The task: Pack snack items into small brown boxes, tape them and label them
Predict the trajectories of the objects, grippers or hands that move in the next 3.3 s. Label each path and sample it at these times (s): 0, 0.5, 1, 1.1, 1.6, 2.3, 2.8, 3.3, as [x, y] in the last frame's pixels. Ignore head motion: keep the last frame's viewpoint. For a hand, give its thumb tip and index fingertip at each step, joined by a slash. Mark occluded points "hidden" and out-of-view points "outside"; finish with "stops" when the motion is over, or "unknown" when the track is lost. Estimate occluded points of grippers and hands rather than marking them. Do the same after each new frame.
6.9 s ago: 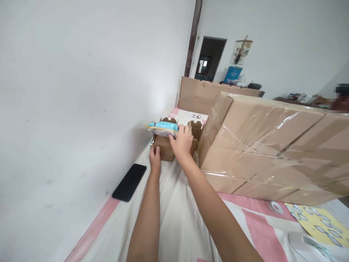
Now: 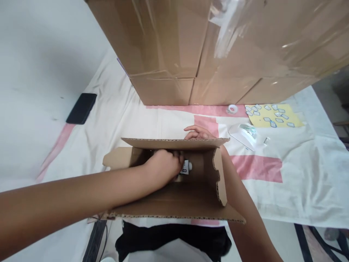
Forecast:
small brown cardboard box: [177, 182] [179, 167] [180, 170] [181, 176] [186, 182] [186, 174] stops
blue and yellow snack packet: [183, 167] [190, 173] hidden hidden hidden hidden hidden hidden
left hand: [174, 171]/[176, 161] [189, 192]/[183, 170] unknown
right hand: [196, 132]/[184, 131] [198, 130]/[191, 127] [223, 169]/[223, 141] [247, 166]/[237, 143] [284, 207]/[266, 196] [262, 131]/[265, 141] [256, 132]/[264, 135] [260, 133]/[270, 137]

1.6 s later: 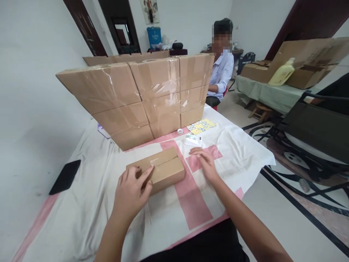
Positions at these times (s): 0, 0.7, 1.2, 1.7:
left hand: [146, 180]/[151, 167] [159, 181]/[155, 163] stops
right hand: [197, 155]/[192, 155] [193, 134]/[198, 138] [192, 136]/[197, 135] [194, 135]/[200, 135]

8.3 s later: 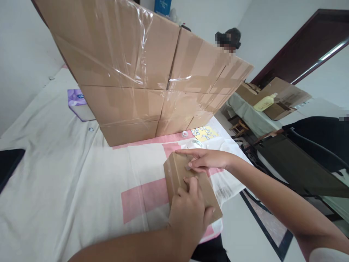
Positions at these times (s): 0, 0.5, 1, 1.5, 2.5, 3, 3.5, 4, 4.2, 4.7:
small brown cardboard box: [189, 188] [189, 188] [190, 187] [190, 186] [193, 185] [192, 184] [191, 183] [190, 182] [193, 183] [196, 184]
left hand: [209, 206]/[193, 180] [208, 204]/[192, 179] [205, 201]/[192, 180] [196, 203]/[192, 178] [184, 200]/[190, 178] unknown

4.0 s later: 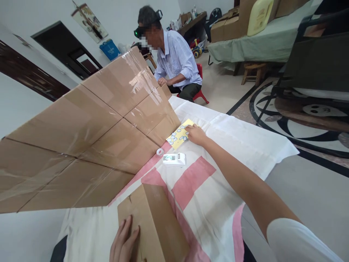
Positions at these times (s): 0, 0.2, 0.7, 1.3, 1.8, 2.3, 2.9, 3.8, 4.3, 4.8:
small brown cardboard box: [151, 224] [151, 226] [152, 228] [142, 239] [147, 237] [135, 227] [122, 233] [122, 233] [103, 254] [99, 258]
small blue-edged label sticker: hidden hidden [185, 127] [164, 151] [155, 180] [156, 185] [146, 189] [147, 225] outside hidden
left hand: [138, 252]/[136, 227] [139, 252]/[136, 226] [139, 253]/[138, 228] outside/[111, 238] [146, 257]/[137, 218] outside outside outside [152, 260]/outside outside
right hand: [190, 134]/[184, 131] [190, 133]/[183, 129] [185, 125]/[183, 131] [163, 150]/[165, 157] [156, 179]/[152, 176] [158, 185]/[156, 184] [164, 181]/[163, 179] [158, 214]/[159, 211] [142, 255]/[140, 229] [141, 251]/[144, 234]

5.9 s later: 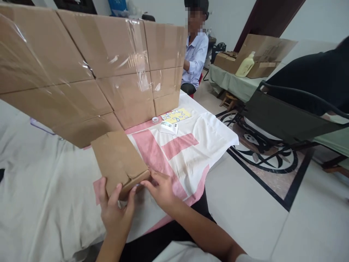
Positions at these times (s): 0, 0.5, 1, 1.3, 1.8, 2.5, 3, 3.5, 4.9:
small brown cardboard box: [120, 163] [207, 152] [212, 111] [206, 99] [193, 88] [190, 88] stops
purple snack pack: hidden hidden hidden hidden hidden hidden [25, 116] [26, 118] [90, 214]
small brown cardboard box: hidden hidden hidden hidden hidden hidden [41, 103] hidden [119, 160]
small blue-edged label sticker: [139, 186] [177, 147] [201, 123] [211, 113] [200, 98] [196, 93] stops
left hand: [135, 188]/[121, 182] [204, 180]/[210, 172] [212, 125]/[212, 113] [209, 112]/[205, 104] [199, 97]/[195, 90] [174, 124]/[176, 126] [33, 122]/[19, 122] [30, 122]/[33, 121] [97, 223]/[88, 197]
right hand: [141, 184]/[143, 168] [216, 180]/[216, 181] [216, 129]/[219, 126] [203, 132]/[210, 125] [204, 132]/[209, 126] [207, 132]/[207, 129] [84, 139]/[79, 141] unknown

